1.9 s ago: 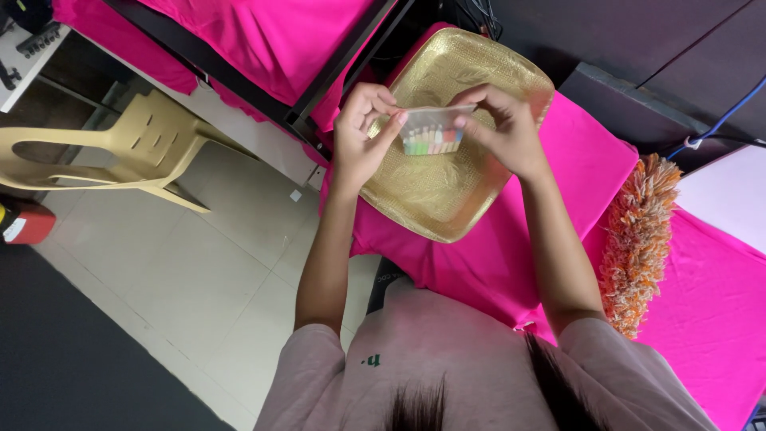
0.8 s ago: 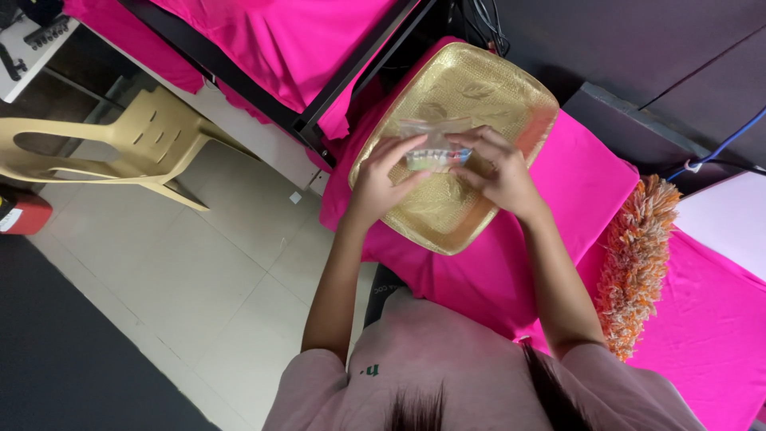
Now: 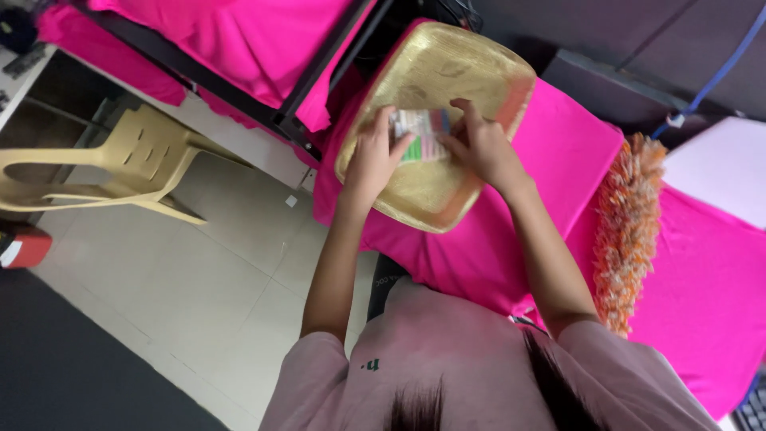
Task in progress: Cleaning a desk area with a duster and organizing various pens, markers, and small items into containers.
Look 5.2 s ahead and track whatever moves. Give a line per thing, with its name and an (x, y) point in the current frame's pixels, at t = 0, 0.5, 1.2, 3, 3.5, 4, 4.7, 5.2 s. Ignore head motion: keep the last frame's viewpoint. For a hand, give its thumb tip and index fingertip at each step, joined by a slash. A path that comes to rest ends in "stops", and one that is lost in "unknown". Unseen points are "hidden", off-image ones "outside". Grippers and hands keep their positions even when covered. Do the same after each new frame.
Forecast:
clear plastic pack of colored markers: (420, 135) (417, 118) stops
fluffy orange and white duster: (630, 233) (630, 233) (619, 236) outside outside outside outside outside
left hand: (412, 134)/(394, 109) (456, 147)/(450, 129) (553, 267)/(556, 258) unknown
right hand: (443, 137)/(457, 102) (573, 197)/(592, 174) (610, 311)/(619, 313) outside outside unknown

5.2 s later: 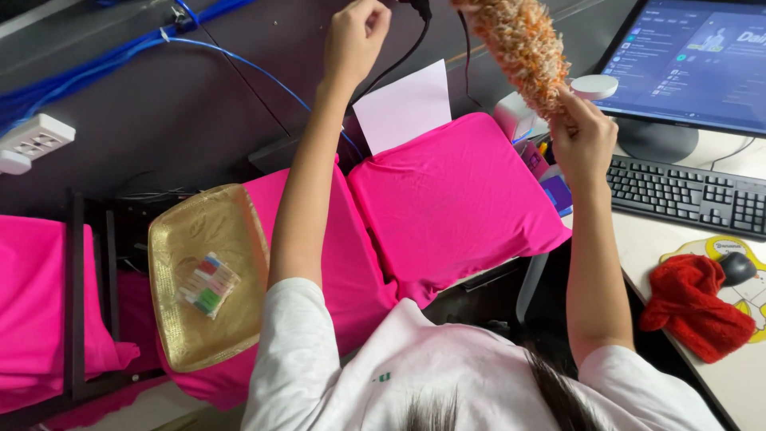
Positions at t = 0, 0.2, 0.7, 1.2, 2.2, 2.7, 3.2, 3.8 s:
fluffy orange and white duster: (527, 50) (479, 76) (454, 115) (457, 106) (430, 155) (369, 172) (281, 177) (253, 161)
left hand: (385, 11)/(381, 11) (415, 38)/(406, 32) (417, 47)/(410, 42) (385, 56)/(383, 49) (317, 120)/(315, 117) (252, 147)/(252, 147) (252, 114)/(248, 97) (143, 96)/(161, 100)
right hand: (552, 120)/(554, 93) (519, 146)/(516, 128) (494, 175)/(495, 157) (477, 175)/(476, 152) (515, 220)/(508, 198) (421, 217)/(418, 199) (321, 246)/(317, 221) (287, 226)/(274, 199)

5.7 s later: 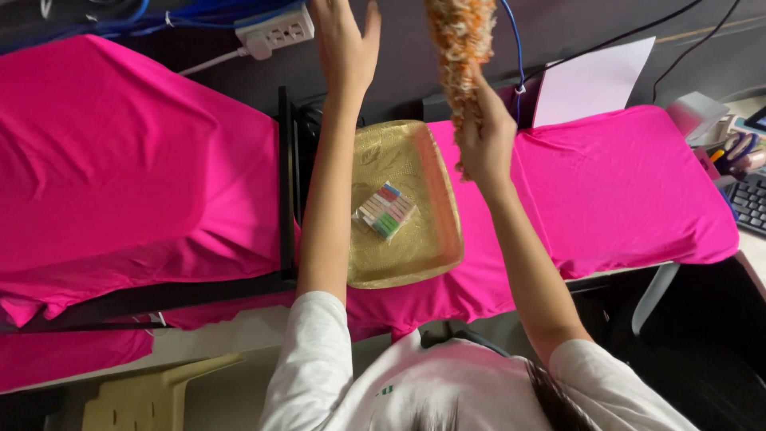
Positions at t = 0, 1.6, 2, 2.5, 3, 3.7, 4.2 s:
fluffy orange and white duster: (460, 48) (395, 53) (366, 80) (393, 34) (331, 34) (307, 26) (296, 45)
left hand: (376, 2)/outside (251, 73)/(249, 87) (233, 78)/(241, 78) (257, 81)/(243, 72) (257, 75)/(234, 76) (262, 56)/(230, 58) (256, 73)/(232, 68)
right hand: (473, 106)/(475, 63) (478, 64)/(464, 59) (466, 69)/(451, 62) (462, 47)/(437, 30) (417, 32)/(389, 23) (385, 2)/outside (361, 27)/(339, 16)

